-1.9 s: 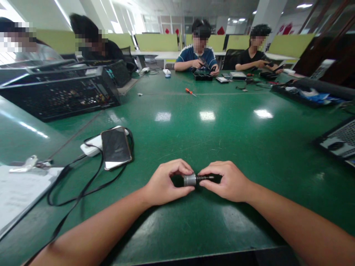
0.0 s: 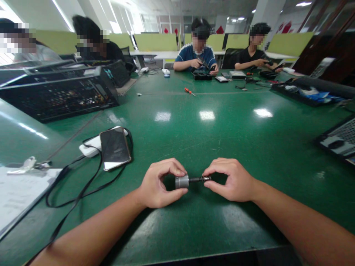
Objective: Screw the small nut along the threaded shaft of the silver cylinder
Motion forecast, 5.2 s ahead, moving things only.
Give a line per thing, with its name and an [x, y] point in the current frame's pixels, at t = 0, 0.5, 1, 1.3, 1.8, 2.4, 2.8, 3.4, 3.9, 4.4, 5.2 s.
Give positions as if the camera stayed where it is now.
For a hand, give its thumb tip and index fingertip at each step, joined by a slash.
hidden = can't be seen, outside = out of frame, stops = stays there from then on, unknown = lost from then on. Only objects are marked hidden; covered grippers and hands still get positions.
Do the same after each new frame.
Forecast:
silver cylinder with threaded shaft: [184, 182] [183, 181] [183, 182] [183, 183] [167, 168] [183, 112] [187, 114] [190, 126] [191, 198] [185, 190] [187, 189]
small black coil spring: [206, 179] [209, 178] [211, 179] [213, 180] [232, 160] [211, 112] [200, 112] [197, 125] [202, 195] [197, 186] [198, 186]
left hand: [187, 191]/[183, 181] [188, 191]/[184, 180] [187, 191]/[183, 182] [188, 193]/[183, 182] [173, 178]/[166, 168] [187, 115]/[182, 110] [190, 118]/[186, 113] [194, 130]/[189, 125] [195, 208]/[191, 199] [190, 198]/[184, 188] [191, 196]/[186, 189]
right hand: [205, 184]/[204, 181] [209, 185]/[207, 181] [210, 185]/[208, 181] [213, 186]/[211, 183] [231, 165]/[239, 169] [208, 110]/[210, 109] [197, 112]/[199, 110] [198, 127]/[201, 114] [208, 189]/[199, 179] [198, 196]/[193, 184] [196, 194]/[194, 188]

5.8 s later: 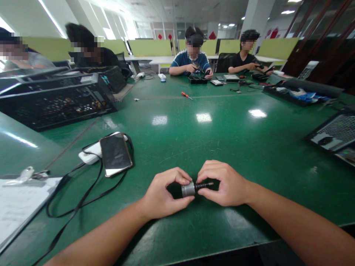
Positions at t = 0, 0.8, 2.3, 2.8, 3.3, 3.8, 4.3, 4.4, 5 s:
silver cylinder with threaded shaft: [190, 190] [189, 190] [187, 188] [186, 187] [186, 187] [185, 186] [184, 184] [183, 181] [170, 114]
small black coil spring: [200, 186] [201, 185] [205, 184] [207, 182] [210, 181] [212, 178] [216, 174] [217, 168] [220, 117]
left hand: [194, 196]/[189, 188] [192, 196]/[188, 188] [190, 194]/[186, 188] [190, 193]/[186, 187] [190, 193]/[185, 186] [188, 192]/[184, 185] [188, 191]/[183, 183] [185, 188]/[181, 180] [175, 115]/[170, 112]
right hand: [200, 194]/[198, 188] [201, 192]/[200, 187] [205, 190]/[205, 186] [207, 189]/[206, 185] [209, 187]/[209, 184] [211, 185]/[210, 181] [215, 180]/[214, 177] [215, 173]/[214, 171] [215, 111]/[217, 109]

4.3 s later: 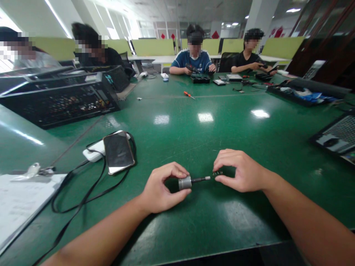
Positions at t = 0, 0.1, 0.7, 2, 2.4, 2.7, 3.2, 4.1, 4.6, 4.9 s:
silver cylinder with threaded shaft: [186, 183] [185, 180] [172, 113] [189, 164] [187, 187] [192, 188] stops
small black coil spring: [218, 174] [219, 168] [222, 116] [198, 162] [198, 184] [202, 185] stops
left hand: [190, 190]/[186, 182] [188, 187]/[183, 179] [177, 114]/[172, 111] [196, 174]/[186, 162] [192, 196]/[189, 187] [196, 198]/[193, 187] [197, 198]/[195, 188] [195, 199]/[192, 188] [195, 196]/[193, 185] [193, 193]/[203, 180]
right hand: [218, 180]/[216, 177] [218, 173]/[216, 171] [218, 110]/[220, 108] [214, 155]/[206, 138] [206, 199]/[200, 175] [204, 196]/[203, 182] [201, 193]/[200, 187] [203, 193]/[203, 188] stops

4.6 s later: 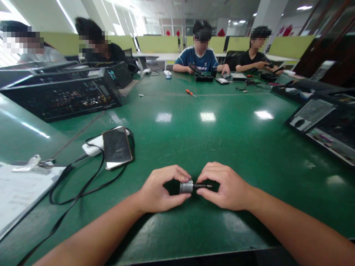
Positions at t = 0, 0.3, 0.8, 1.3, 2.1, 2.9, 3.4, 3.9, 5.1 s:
silver cylinder with threaded shaft: [187, 187] [187, 187] [189, 186] [188, 185] [185, 180] [183, 178] [183, 179] [182, 178] [179, 179]
small black coil spring: [199, 186] [199, 186] [200, 185] [200, 184] [201, 179] [202, 177] [202, 177] [203, 175] [212, 172]
left hand: [189, 196]/[188, 184] [188, 192]/[199, 180] [196, 200]/[197, 185] [193, 193]/[196, 182] [191, 188]/[193, 175] [188, 187]/[190, 174] [188, 187]/[190, 174] [187, 186]/[189, 173] [185, 190]/[188, 176]
right hand: [199, 193]/[199, 188] [199, 192]/[199, 188] [198, 192]/[197, 186] [197, 190]/[195, 186] [199, 184]/[198, 180] [202, 183]/[200, 179] [202, 182]/[200, 179] [202, 181]/[201, 178] [213, 181]/[210, 177]

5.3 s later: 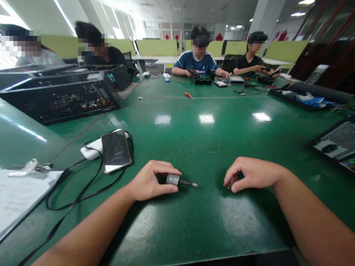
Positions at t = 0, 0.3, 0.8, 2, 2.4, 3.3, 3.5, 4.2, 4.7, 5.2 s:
silver cylinder with threaded shaft: [175, 180] [173, 119] [189, 118] [192, 189] [190, 186] [192, 189] [192, 189] [191, 184] [194, 174] [194, 174]
small black coil spring: [229, 185] [222, 126] [203, 117] [206, 186] [202, 185] [204, 187] [204, 187] [203, 182] [203, 173] [203, 173]
left hand: [180, 185]/[183, 174] [181, 122]/[177, 118] [192, 123]/[191, 116] [199, 198]/[201, 183] [196, 197]/[198, 180] [197, 198]/[200, 182] [198, 199]/[201, 182] [197, 193]/[199, 178] [139, 133]/[118, 116] [134, 136]/[111, 116]
right hand: [229, 187]/[223, 184] [218, 122]/[220, 121] [201, 115]/[201, 113] [206, 202]/[200, 184] [204, 191]/[200, 181] [202, 195]/[202, 187] [201, 196]/[202, 189] [201, 188]/[198, 184] [203, 178]/[198, 176] [202, 178]/[197, 175]

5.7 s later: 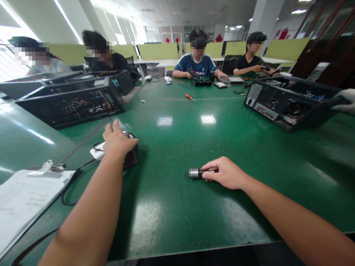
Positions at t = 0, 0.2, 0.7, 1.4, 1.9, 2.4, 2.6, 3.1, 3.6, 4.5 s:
silver cylinder with threaded shaft: [195, 173] [197, 169] [198, 167] [191, 193] [189, 190] [189, 189] [188, 188] [187, 188] [176, 120] [189, 118]
small black coil spring: [204, 172] [205, 169] [205, 168] [200, 189] [201, 188] [206, 186] [209, 185] [215, 183] [226, 127] [197, 117]
left hand: [141, 137]/[121, 120] [176, 157]/[180, 139] [200, 177]/[198, 165] [193, 203]/[190, 192] [192, 199]/[189, 188] [192, 198]/[188, 188] [192, 197]/[188, 187] [189, 195]/[186, 186] [181, 122]/[179, 121] [192, 122]/[190, 117]
right hand: [202, 176]/[198, 174] [204, 173]/[200, 171] [204, 171]/[201, 169] [198, 195]/[195, 192] [201, 194]/[199, 190] [206, 192]/[203, 189] [207, 191]/[204, 188] [216, 190]/[213, 187] [222, 121]/[225, 121] [197, 115]/[200, 115]

